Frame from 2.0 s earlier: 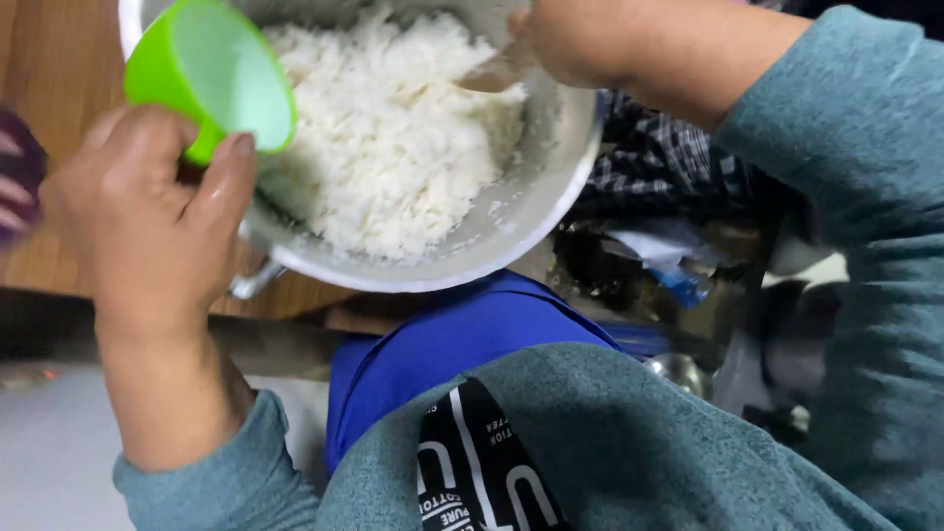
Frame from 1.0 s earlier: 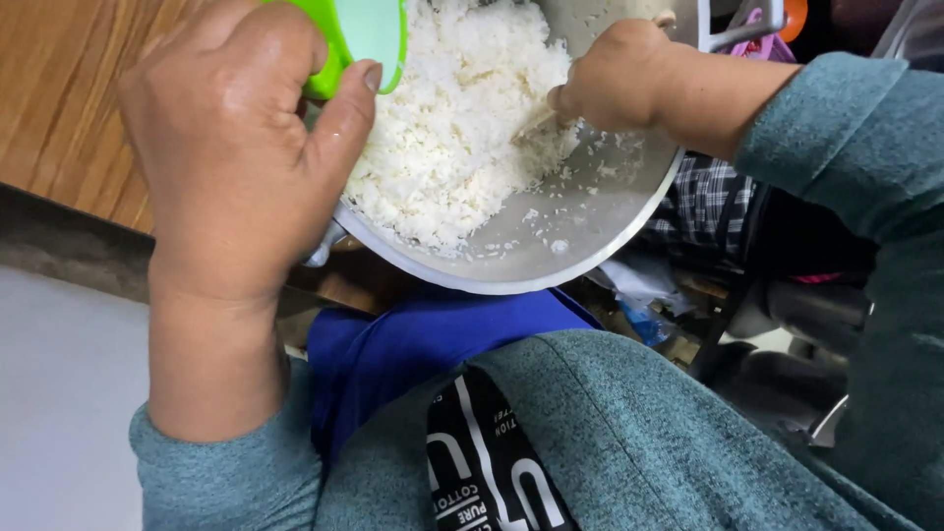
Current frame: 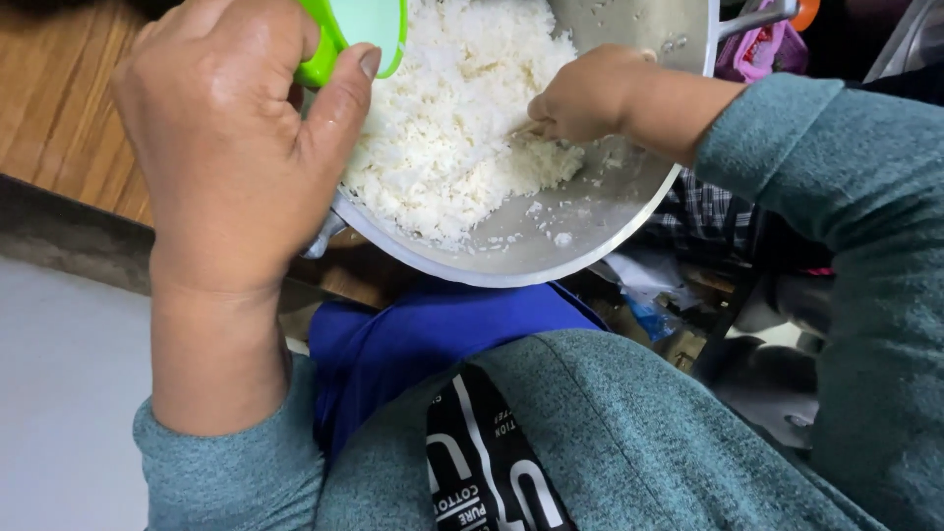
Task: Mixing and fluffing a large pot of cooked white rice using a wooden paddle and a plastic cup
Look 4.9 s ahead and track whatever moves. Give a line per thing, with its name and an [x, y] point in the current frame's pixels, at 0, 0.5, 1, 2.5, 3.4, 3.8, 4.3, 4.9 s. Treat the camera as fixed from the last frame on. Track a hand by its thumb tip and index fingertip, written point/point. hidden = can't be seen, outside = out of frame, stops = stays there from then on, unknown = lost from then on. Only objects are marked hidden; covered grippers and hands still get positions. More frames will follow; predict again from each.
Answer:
green plastic cup: [351, 32] [336, 23] [328, 16] [338, 26] [342, 35] stops
wooden rice paddle: [534, 130] [538, 177] [521, 189] [487, 211] [523, 179] [502, 213] [468, 188] [500, 185]
left hand: [364, 51]/[294, 83] [360, 48]/[289, 88] [351, 45]/[287, 92] [334, 42]/[271, 79] [339, 47]/[276, 91] [340, 44]/[273, 90] [342, 28]/[283, 93] [345, 36]/[273, 95]
right hand: [549, 126]/[552, 133] [547, 158]/[567, 151] [564, 179]/[553, 168] [536, 195]/[544, 180] [576, 176]/[565, 176] [541, 207]/[524, 206] [488, 190]/[472, 180] [514, 184]/[510, 181]

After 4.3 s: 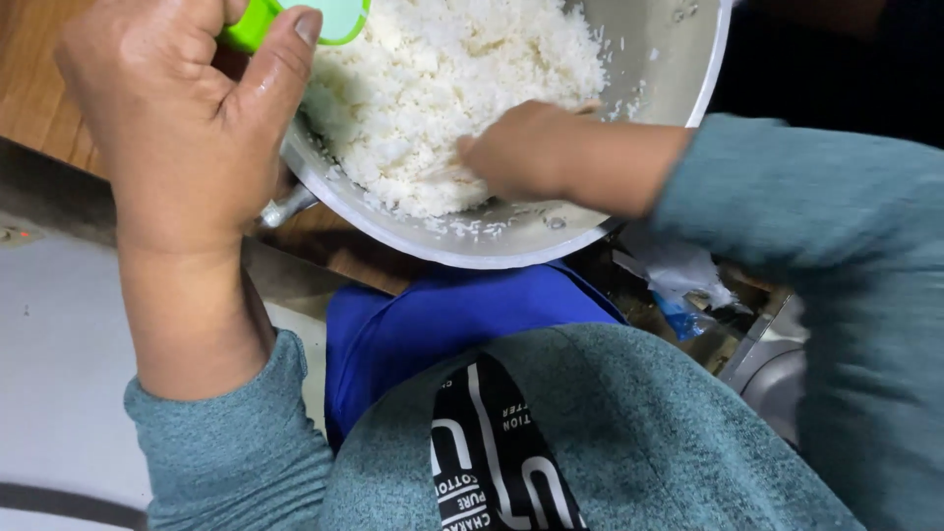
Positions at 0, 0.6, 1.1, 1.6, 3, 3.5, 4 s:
wooden rice paddle: [460, 171] [494, 169] [490, 158] [494, 155] [556, 75] [531, 96] [555, 140]
right hand: [478, 173]/[467, 163] [505, 166]/[505, 164] [539, 156]/[529, 153] [503, 144]/[528, 155] [593, 52]/[584, 40] [554, 91]/[578, 116] [593, 133]/[587, 135]

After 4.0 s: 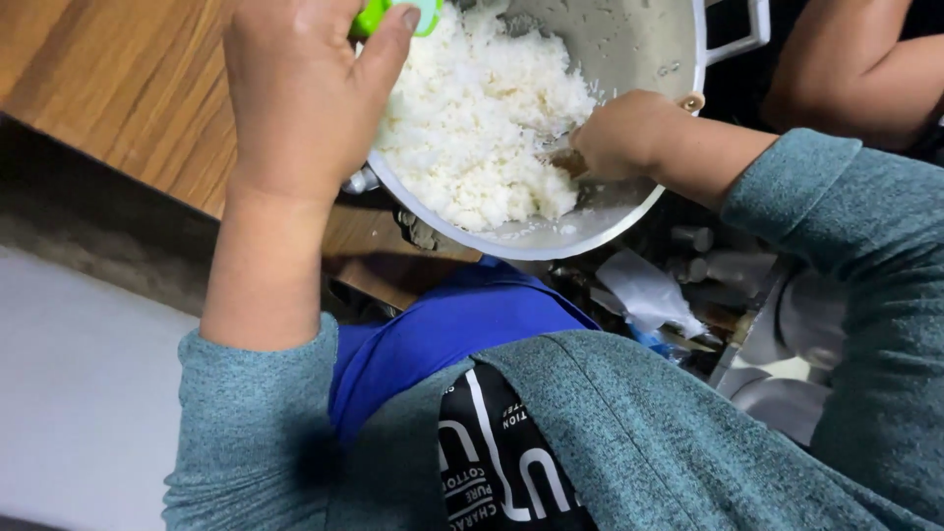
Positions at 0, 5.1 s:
wooden rice paddle: [568, 159] [530, 145]
right hand: [603, 152]/[594, 158] [561, 126]/[549, 122]

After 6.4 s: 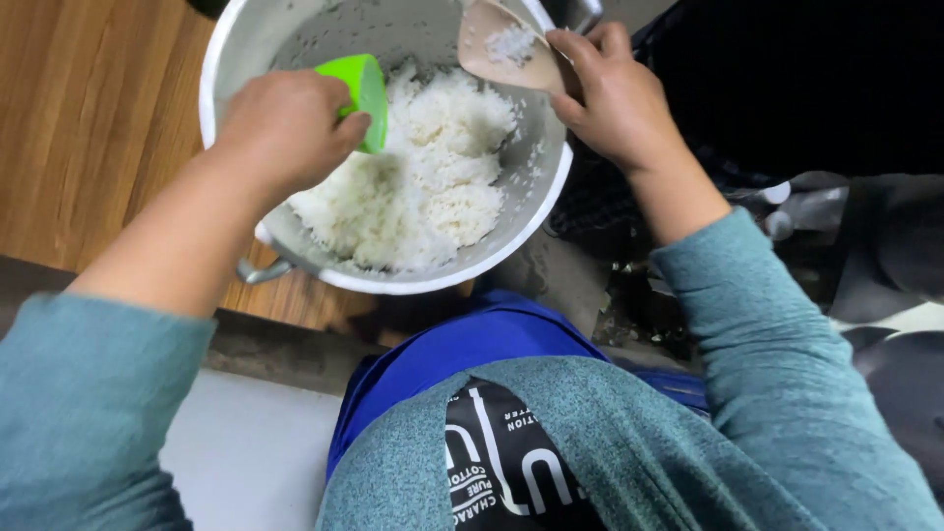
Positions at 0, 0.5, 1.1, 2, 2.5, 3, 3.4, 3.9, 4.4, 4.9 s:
green plastic cup: [354, 100] [417, 79] [470, 97] [493, 142] [471, 125] [492, 118] [451, 73] [364, 116] [313, 102] [277, 99]
wooden rice paddle: [512, 50] [515, 17] [518, 21] [521, 19] [528, 20] [524, 25] [529, 27] [404, 102] [428, 106] [416, 129]
left hand: [361, 120]/[327, 136] [430, 93]/[406, 102] [490, 128]/[465, 145] [495, 171]/[481, 179] [481, 95]/[461, 113] [487, 83]/[480, 99] [439, 74]/[410, 95] [345, 112]/[327, 140] [290, 115]/[267, 148] [261, 122]/[232, 159]
right hand: [555, 101]/[552, 31] [549, 87]/[557, 19] [553, 94]/[552, 18] [553, 95]/[551, 19] [554, 93]/[553, 21] [549, 97]/[553, 23] [547, 87]/[563, 18] [459, 106]/[418, 83] [502, 127]/[473, 81] [471, 144]/[450, 118]

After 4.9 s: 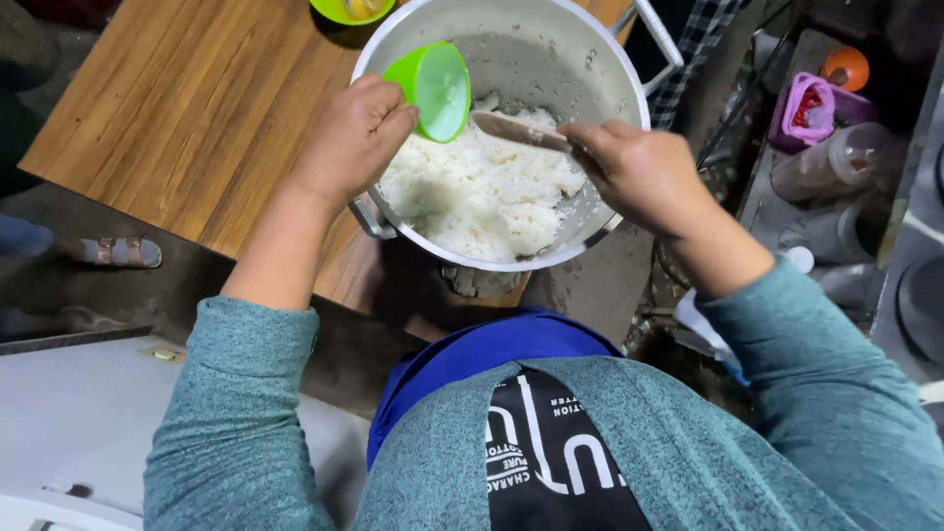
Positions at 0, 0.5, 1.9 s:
green plastic cup: [429, 91] [420, 106] [387, 126]
wooden rice paddle: [528, 133] [492, 127] [539, 108]
left hand: [412, 107]/[381, 134] [424, 129]/[402, 143] [409, 154]/[392, 168]
right hand: [573, 150]/[558, 127] [538, 139]/[522, 118] [575, 108]/[558, 92]

